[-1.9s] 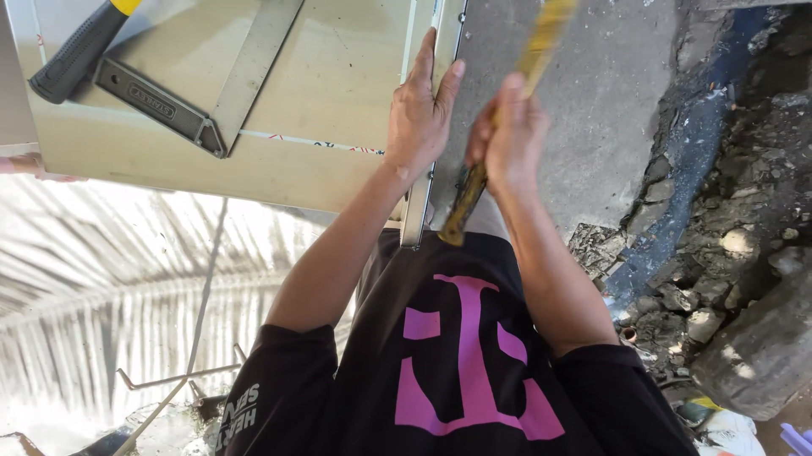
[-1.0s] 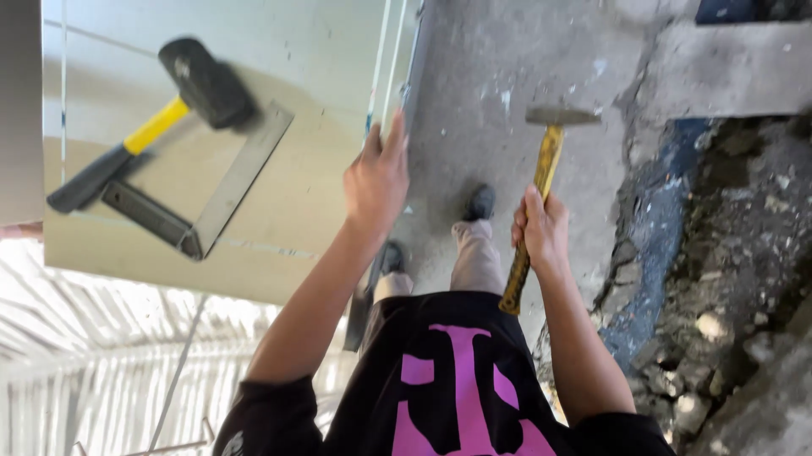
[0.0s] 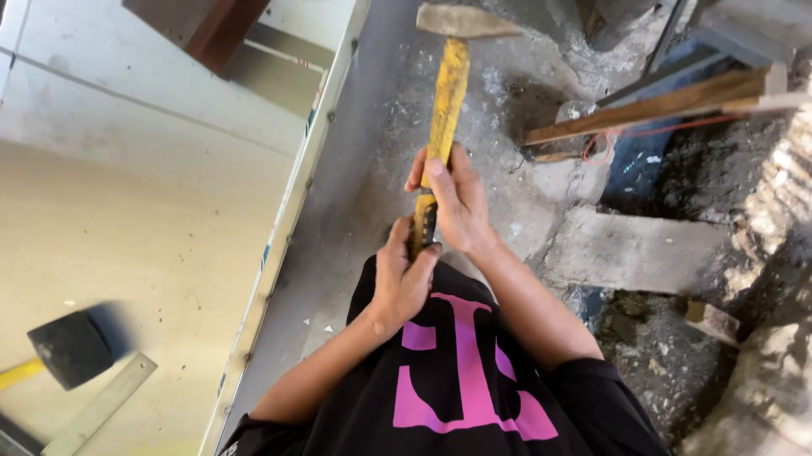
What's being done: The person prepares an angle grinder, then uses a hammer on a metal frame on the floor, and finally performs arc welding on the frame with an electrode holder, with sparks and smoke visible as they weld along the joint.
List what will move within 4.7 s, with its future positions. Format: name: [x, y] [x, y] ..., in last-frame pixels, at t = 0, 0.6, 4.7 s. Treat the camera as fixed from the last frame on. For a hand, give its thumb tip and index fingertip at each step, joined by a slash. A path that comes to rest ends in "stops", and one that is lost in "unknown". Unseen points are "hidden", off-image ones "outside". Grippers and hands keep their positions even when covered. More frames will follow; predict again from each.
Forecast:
yellow-handled hammer: [441, 120] outside hidden
left hand: [437, 249]/[428, 226] outside outside
right hand: [442, 161]/[428, 163] outside outside

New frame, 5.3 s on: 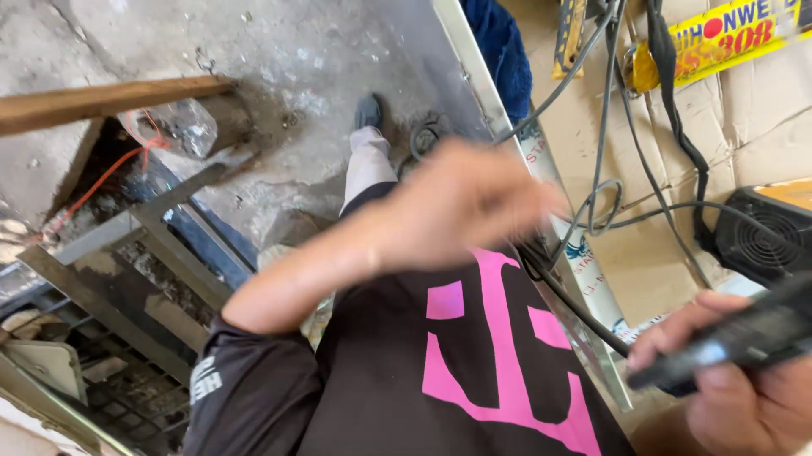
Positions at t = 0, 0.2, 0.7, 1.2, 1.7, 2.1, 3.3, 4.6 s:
black electrode holder with welding rod: [742, 339] [601, 277] [569, 269] [556, 255] [557, 254] [556, 252] [555, 248] [558, 245]
left hand: [540, 207]/[555, 189] [541, 318]/[571, 296] [498, 281]/[536, 271] [495, 261]/[523, 277] [495, 257]/[530, 264] [496, 253]/[529, 262] [493, 250]/[515, 274] [495, 252]/[508, 278]
right hand: [695, 349]/[688, 306] [593, 320]/[613, 289] [568, 317]/[589, 267] [566, 300]/[589, 251] [564, 299]/[589, 247] [564, 295]/[585, 245] stops

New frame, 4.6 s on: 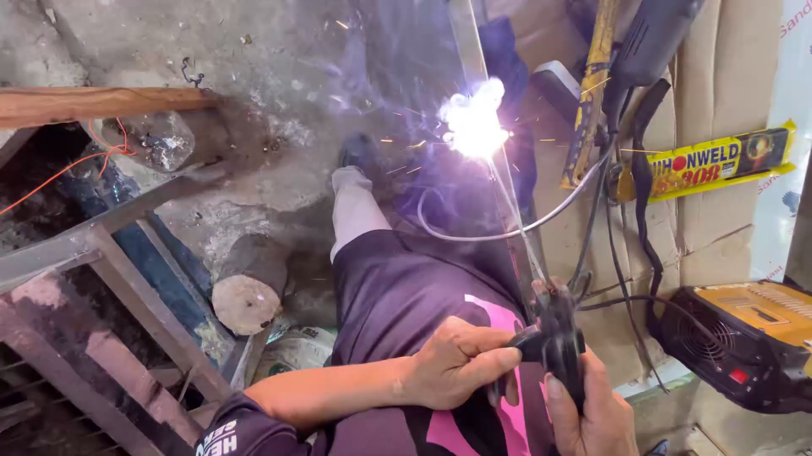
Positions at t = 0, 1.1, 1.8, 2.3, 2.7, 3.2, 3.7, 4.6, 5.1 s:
black electrode holder with welding rod: [558, 345] [497, 364] [492, 342] [581, 336] [576, 271] [571, 259] [571, 254] [569, 252] [633, 261]
blue cloth: [514, 108] [504, 106] [470, 149] [470, 149] [470, 149] [470, 149] [470, 149] [470, 149] [481, 142]
left hand: [513, 355]/[519, 377] [446, 369]/[476, 359] [448, 361]/[471, 363] [517, 340]/[542, 342] [514, 288]/[545, 285] [522, 272]/[535, 298] [522, 269]/[545, 287] [518, 263]/[530, 289] [475, 156]/[457, 124]
right hand: [555, 381]/[573, 341] [528, 125]/[534, 119] [528, 252]/[524, 235] [577, 382]/[599, 323] [574, 330]/[603, 273] [570, 322]/[598, 264] [571, 319]/[597, 262] [570, 315]/[594, 259] [615, 325]/[640, 260]

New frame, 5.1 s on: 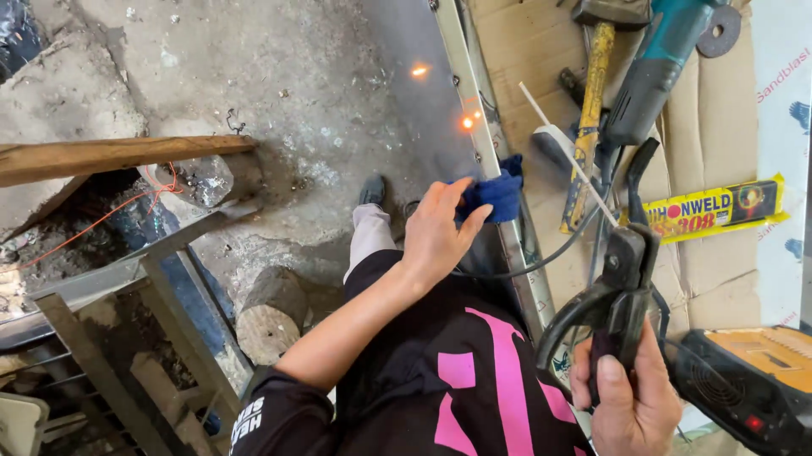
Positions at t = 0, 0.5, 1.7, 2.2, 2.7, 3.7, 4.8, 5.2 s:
black electrode holder with welding rod: [624, 304] [593, 315] [561, 227] [566, 212] [566, 208] [566, 206] [568, 164] [534, 125]
blue cloth: [492, 196] [463, 119] [439, 40] stops
left hand: [487, 209]/[472, 182] [472, 151]/[461, 130] [506, 214]/[524, 234] [513, 206]/[526, 225] [519, 201]/[530, 226] [516, 200]/[530, 212] [470, 180]/[499, 159] [444, 147]/[486, 134]
right hand: [610, 360]/[631, 303] [566, 368]/[591, 313] [559, 286]/[582, 231] [568, 272]/[581, 225] [572, 268]/[587, 218] [573, 268]/[585, 219] [554, 214]/[575, 162] [530, 193]/[551, 147]

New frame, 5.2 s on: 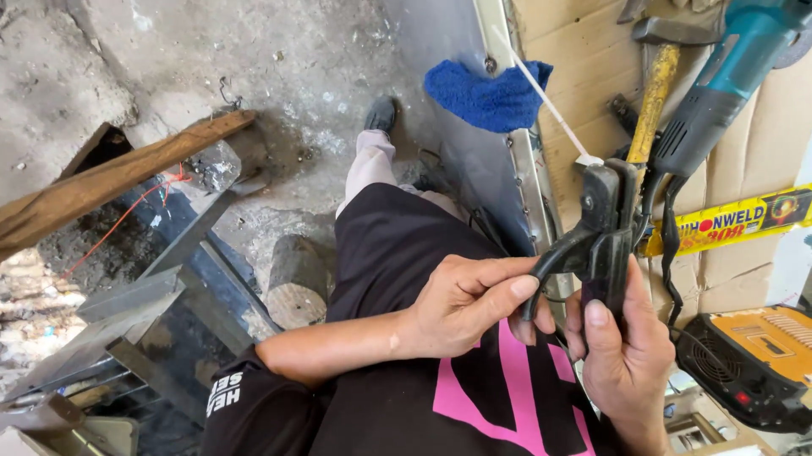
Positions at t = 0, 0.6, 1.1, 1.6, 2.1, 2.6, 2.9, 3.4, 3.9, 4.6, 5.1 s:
black electrode holder with welding rod: [606, 247] [606, 232] [605, 223] [639, 224] [635, 206] [628, 207] [628, 209] [626, 211] [623, 209] [654, 217] [611, 245]
blue cloth: [487, 96] [487, 96] [487, 96] [487, 96] [487, 96] [487, 96] [487, 96] [487, 96] [487, 96] [507, 97] [506, 97]
left hand: [520, 282]/[560, 262] [528, 270]/[564, 247] [531, 265]/[565, 243] [557, 273]/[593, 248] [562, 260]/[595, 233] [564, 261]/[591, 247] [561, 261]/[597, 245] [562, 260]/[596, 253] [557, 261]/[591, 235] [498, 123]/[483, 90] [491, 113]/[477, 96]
right hand: [595, 304]/[615, 247] [598, 289]/[609, 231] [601, 284]/[611, 225] [632, 282]/[638, 219] [636, 272]/[639, 209] [634, 270]/[637, 208] [630, 270]/[635, 212] [625, 273]/[628, 213] [622, 274]/[630, 212] [648, 275]/[651, 215] [593, 296]/[612, 243]

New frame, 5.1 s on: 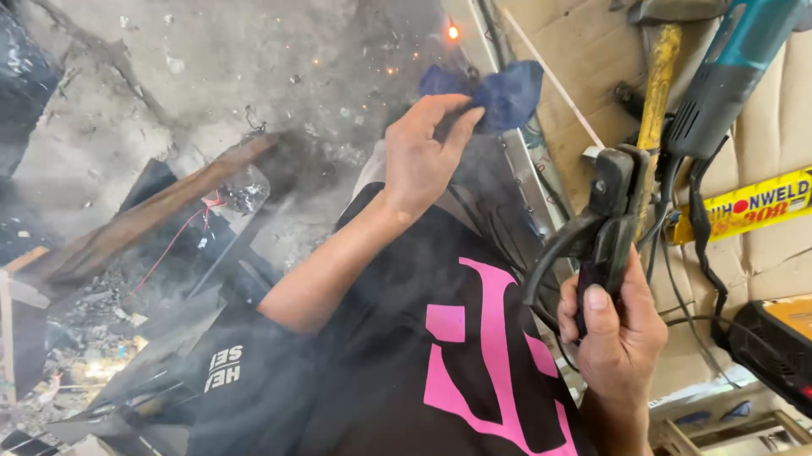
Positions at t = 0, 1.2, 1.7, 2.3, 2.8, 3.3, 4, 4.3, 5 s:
black electrode holder with welding rod: [609, 234] [523, 245] [521, 244] [563, 246] [595, 275] [593, 290] [498, 154] [502, 169] [551, 132]
blue cloth: [492, 95] [481, 104] [481, 104] [481, 104] [496, 85] [453, 24] stops
left hand: [476, 113]/[462, 98] [471, 262]/[489, 244] [468, 259]/[488, 239] [460, 188]/[462, 172] [461, 88]/[455, 76] [427, 101]/[416, 84] outside outside [432, 113]/[470, 110]
right hand: [593, 288]/[612, 232] [523, 282]/[552, 236] [520, 283]/[550, 235] [550, 291]/[584, 242] [573, 320]/[607, 274] [567, 338]/[582, 295] [464, 206]/[470, 181] [471, 213]/[481, 188] [539, 188]/[551, 136]

